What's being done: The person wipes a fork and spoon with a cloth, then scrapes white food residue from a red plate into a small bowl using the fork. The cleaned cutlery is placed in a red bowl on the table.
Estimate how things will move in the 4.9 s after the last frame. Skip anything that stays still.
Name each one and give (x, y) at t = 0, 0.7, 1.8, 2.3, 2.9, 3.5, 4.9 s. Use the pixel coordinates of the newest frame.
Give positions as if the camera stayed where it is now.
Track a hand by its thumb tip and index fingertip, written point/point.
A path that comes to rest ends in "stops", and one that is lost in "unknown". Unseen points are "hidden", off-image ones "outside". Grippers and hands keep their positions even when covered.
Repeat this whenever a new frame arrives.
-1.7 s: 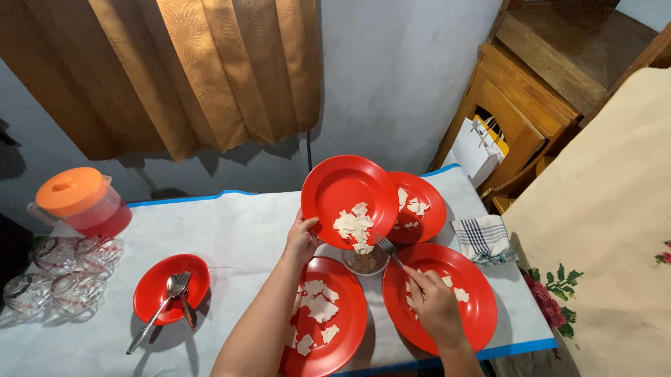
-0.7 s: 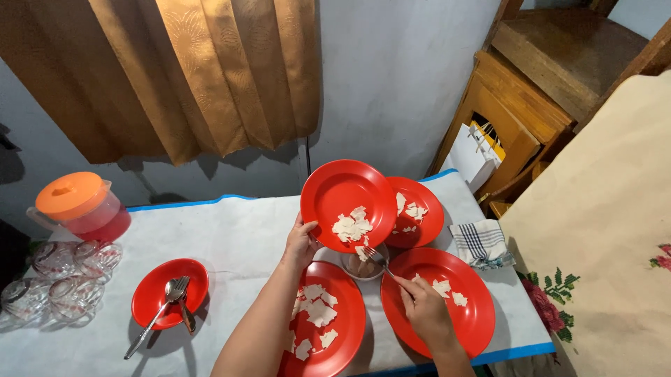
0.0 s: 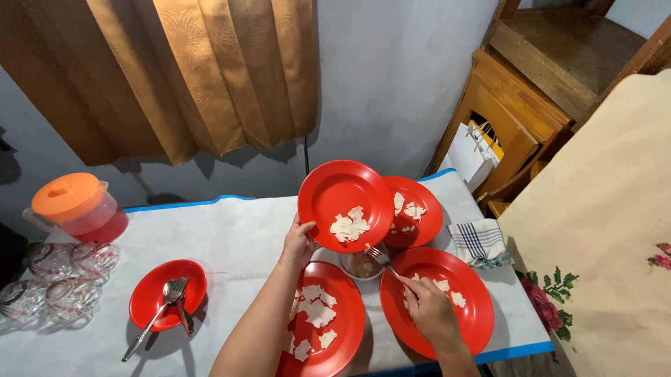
right hand: (407, 289)/(400, 277) (398, 277)/(392, 260) (405, 291)/(401, 280) (394, 288)/(387, 272) (398, 286)/(394, 272) (401, 289)/(394, 275) (402, 291)/(395, 279)

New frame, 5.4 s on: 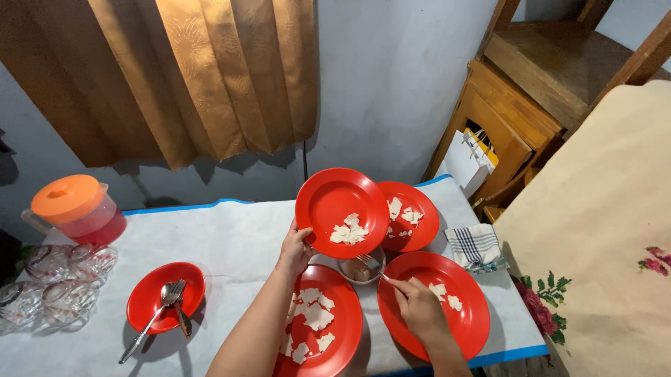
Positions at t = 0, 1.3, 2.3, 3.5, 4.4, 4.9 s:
metal fork: (381, 272) (390, 279) (380, 260) (384, 254) (383, 268) (384, 272)
right hand: (397, 289)/(392, 278) (404, 292)/(399, 286) (391, 278)/(388, 267) (397, 271)/(394, 258) (395, 281)/(391, 272) (400, 291)/(395, 280)

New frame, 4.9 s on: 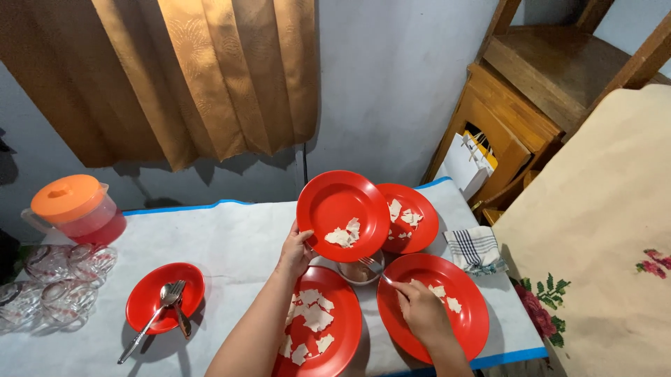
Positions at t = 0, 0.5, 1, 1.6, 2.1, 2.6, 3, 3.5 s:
metal fork: (383, 274) (379, 247) (384, 255) (384, 261) (389, 270) (385, 275) (380, 268) (386, 279)
right hand: (399, 294)/(394, 283) (388, 261)/(386, 252) (395, 269)/(393, 260) (397, 277)/(394, 266) (403, 288)/(400, 278) (401, 291)/(396, 281) (393, 282)/(389, 273) (402, 294)/(396, 286)

